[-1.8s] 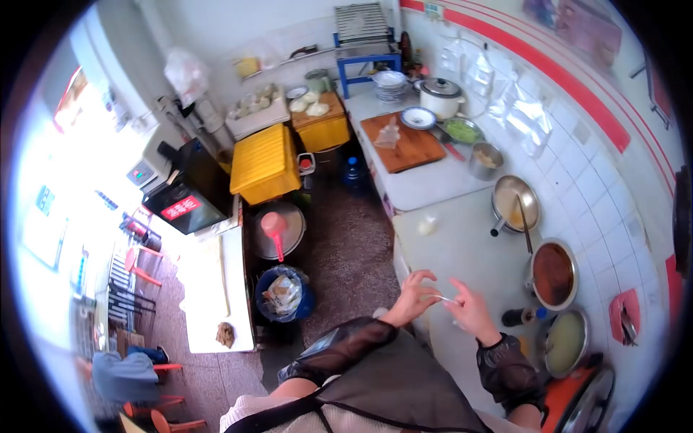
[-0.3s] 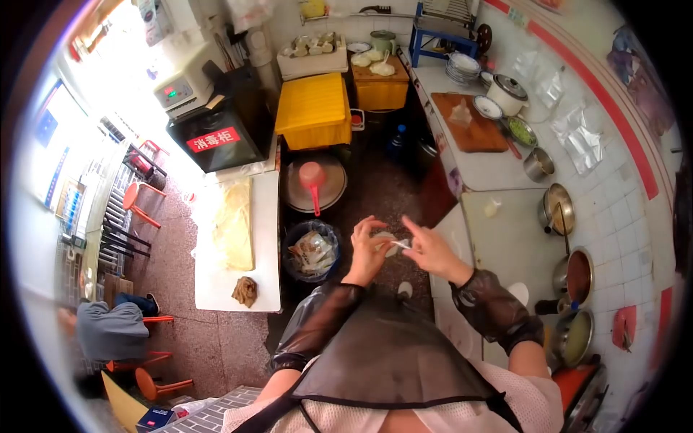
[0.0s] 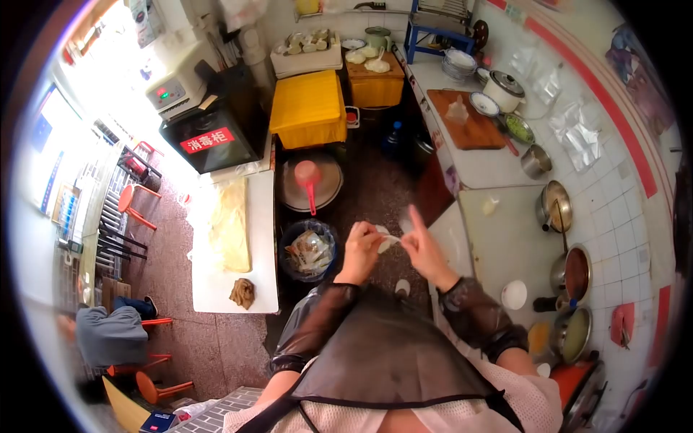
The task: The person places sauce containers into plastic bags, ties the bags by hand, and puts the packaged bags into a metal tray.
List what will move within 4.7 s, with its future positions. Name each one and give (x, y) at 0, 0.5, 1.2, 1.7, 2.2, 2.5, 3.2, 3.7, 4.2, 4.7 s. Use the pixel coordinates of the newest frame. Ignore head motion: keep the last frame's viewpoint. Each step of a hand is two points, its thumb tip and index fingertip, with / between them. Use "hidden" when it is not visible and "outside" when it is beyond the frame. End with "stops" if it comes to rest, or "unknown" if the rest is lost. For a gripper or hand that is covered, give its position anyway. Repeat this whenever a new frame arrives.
small plastic bag of pale sauce: (383, 240) (389, 241) (393, 252) (392, 247) (420, 252) (435, 255) (452, 174) (398, 97) (321, 30) (298, 41)
left hand: (384, 237)/(383, 233) (383, 241)/(385, 237) (392, 247)/(390, 246) (392, 246)/(392, 246) (406, 243)/(412, 243) (432, 240)/(438, 245) (459, 166)/(455, 164) (392, 99)/(387, 89) (314, 85)/(313, 88) (307, 91)/(306, 96)
right hand: (406, 237)/(407, 212) (392, 249)/(397, 245) (397, 243)/(401, 242) (400, 245)/(403, 243) (411, 247)/(418, 243) (445, 239)/(450, 235) (477, 184)/(478, 184) (386, 87)/(387, 89) (318, 24)/(321, 26) (296, 34)/(300, 35)

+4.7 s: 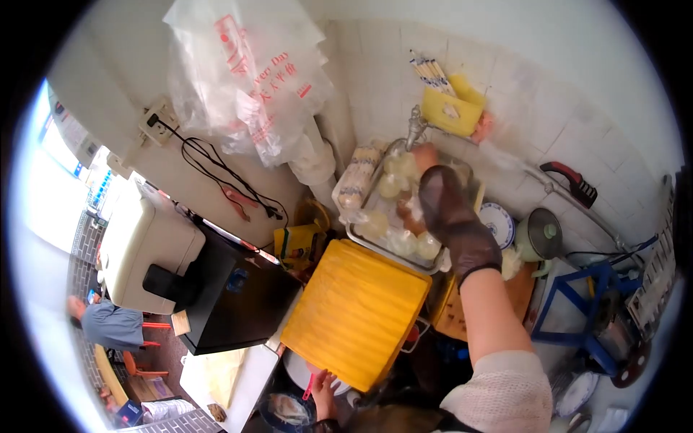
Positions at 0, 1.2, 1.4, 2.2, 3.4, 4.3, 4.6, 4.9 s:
pink plastic water scoop: (311, 385) (311, 385) (311, 385) (324, 357) outside hidden hidden hidden
large round metal lid: (309, 375) (309, 375) (319, 360) (303, 413) outside outside stops
left hand: (328, 377)/(326, 372) (286, 397)/(284, 395) (290, 375)/(285, 374) outside outside outside stops
right hand: (408, 148)/(416, 150) (323, 415)/(325, 412) (305, 389)/(315, 382) (341, 378)/(341, 371) outside unknown

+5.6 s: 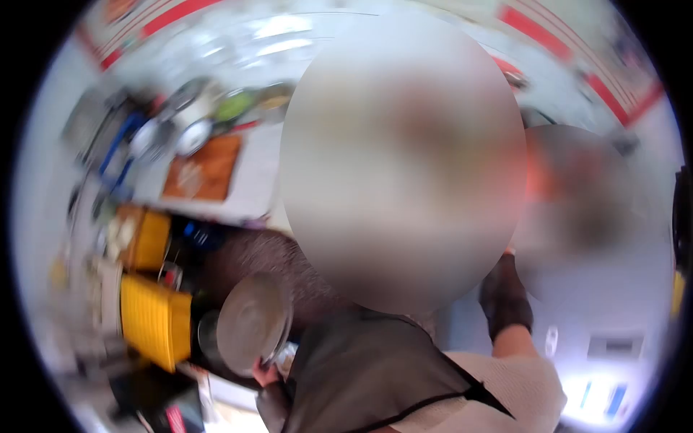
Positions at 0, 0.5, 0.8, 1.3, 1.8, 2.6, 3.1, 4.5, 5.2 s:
pink plastic water scoop: (413, 237) (295, 258) (230, 307) (220, 333) (219, 344) stops
large round metal lid: (254, 324) (236, 349) (219, 338) stops
thin clear plastic bag: hidden hidden hidden hidden hidden hidden (235, 117) (290, 213) (403, 205)
flat clear plastic bag: hidden hidden hidden hidden hidden hidden (235, 118) (279, 210) (387, 198)
left hand: (272, 362)/(260, 355) (266, 366)/(262, 364) (253, 349)/(251, 348) (249, 356)/(253, 357) (256, 342)/(254, 341) (227, 206)/(230, 203) (238, 128)/(250, 127) (276, 220)/(279, 217) (390, 205)/(385, 203)
right hand: (504, 222)/(505, 227) (334, 290)/(329, 292) (255, 312)/(259, 315) (238, 323)/(229, 324) (239, 316)/(234, 314) (294, 40)/(291, 35) (248, 125)/(243, 122) (324, 199)/(326, 200) (452, 178)/(440, 187)

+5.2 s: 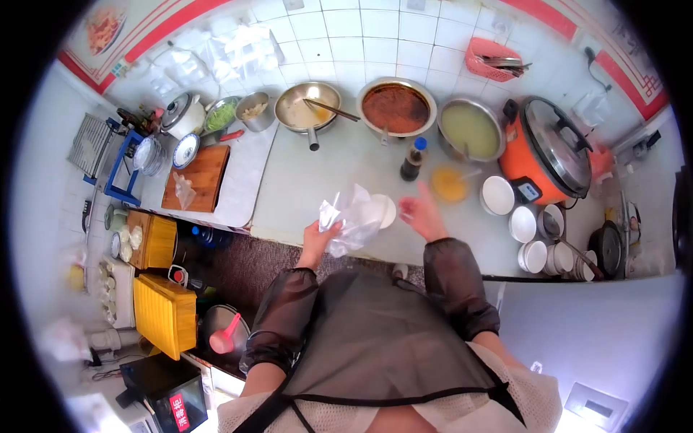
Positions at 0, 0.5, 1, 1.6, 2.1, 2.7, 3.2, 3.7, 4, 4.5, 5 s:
thin clear plastic bag: (356, 222) (376, 208) (373, 197) (363, 194) (366, 196) (379, 220) (376, 210) (363, 200) (360, 199) (330, 201) (332, 200)
flat clear plastic bag: (339, 215) (311, 192) stops
white paper bowl: (381, 211) (381, 211) (381, 211) (381, 211) (381, 211) (381, 211) (370, 203) (361, 191) (354, 191) (325, 193) (329, 194)
dark sauce bottle with blue cap: (413, 160) (413, 160) (413, 160) (413, 160) (413, 160) (413, 160) (413, 160) (413, 160) (412, 159) (382, 165) (367, 153)
left hand: (339, 224)/(337, 221) (308, 197)/(274, 185) (370, 201)/(373, 204) (365, 204)/(366, 206) (369, 204)/(366, 207) (361, 213)/(356, 211) (358, 193)/(358, 186) (346, 187)/(349, 181) (344, 188)/(345, 187) (309, 191)/(312, 189) (309, 194)/(313, 192)
right hand: (415, 189)/(401, 200) (399, 196)/(396, 198) (382, 209)/(388, 212) (370, 208)/(378, 203) (373, 213)/(379, 214) (406, 208)/(407, 219) (402, 209)/(393, 212) (391, 204)/(396, 196) (398, 173)/(410, 162) (375, 172)/(363, 154) (356, 157)/(371, 140)

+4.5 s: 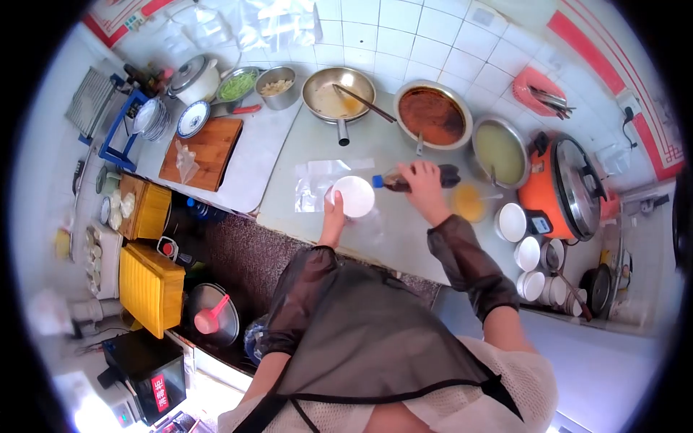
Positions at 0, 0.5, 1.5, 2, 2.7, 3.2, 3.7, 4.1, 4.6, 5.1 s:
thin clear plastic bag: (356, 206) (357, 204) (472, 187) (486, 179) (482, 183) (487, 182) (487, 187) (490, 214) (500, 224) (456, 210)
white paper bowl: (352, 197) (355, 198) (474, 177) (488, 169) (485, 172) (490, 170) (491, 177) (495, 207) (506, 216) (460, 203)
dark sauce bottle with blue cap: (417, 179) (399, 160) stops
metal ladle: (493, 174) (493, 174) (514, 177) (530, 163) (525, 172) (538, 170) (537, 176) (529, 230) (542, 226) (514, 171)
left hand: (337, 193)/(336, 188) (335, 195)/(335, 191) (460, 161)/(467, 170) (481, 153)/(471, 155) (475, 156)/(466, 158) (479, 156)/(473, 159) (479, 162)/(476, 166) (486, 192)/(483, 195) (497, 203)/(494, 206) (446, 192)/(436, 187)
right hand: (410, 185)/(402, 166) (389, 163)/(407, 147) (514, 174)/(514, 171) (550, 189)/(546, 183) (540, 187)/(536, 183) (535, 204)/(536, 197) (538, 219)/(539, 212) (518, 251)/(523, 245) (547, 262)/(545, 256) (516, 188)/(515, 183)

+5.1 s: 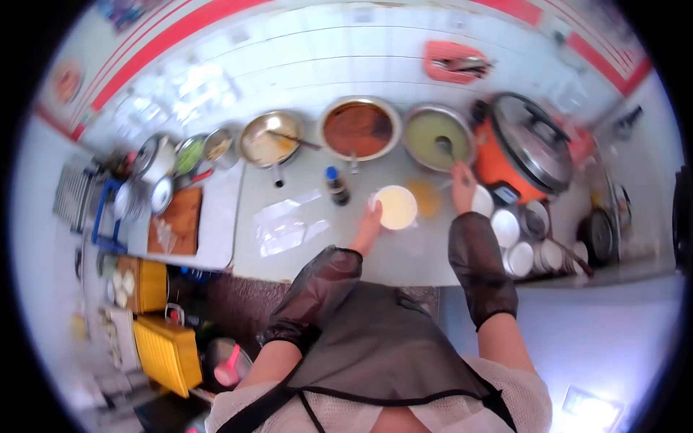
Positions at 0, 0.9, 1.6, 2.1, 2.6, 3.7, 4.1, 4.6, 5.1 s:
thin clear plastic bag: (396, 213) (346, 235) (334, 221) (335, 224) (342, 240) (323, 250) (321, 244) (321, 245) (312, 250)
white paper bowl: (394, 207) (340, 248) stops
metal ladle: (449, 153) (442, 167) stops
left hand: (377, 201)/(373, 197) (329, 235)/(323, 234) (307, 228)/(320, 207) (336, 246)/(332, 232) (336, 254)/(333, 249) (325, 254)/(324, 249) (324, 252)/(323, 249) (313, 247)/(311, 243) (308, 249)/(309, 245)
right hand: (457, 169)/(456, 164) (361, 227)/(362, 217) (335, 245)/(331, 217) (334, 231)/(328, 218) (336, 243)/(332, 220) (329, 245)/(317, 223) (321, 245)/(312, 227) (325, 243)/(317, 223) (313, 252)/(314, 248)

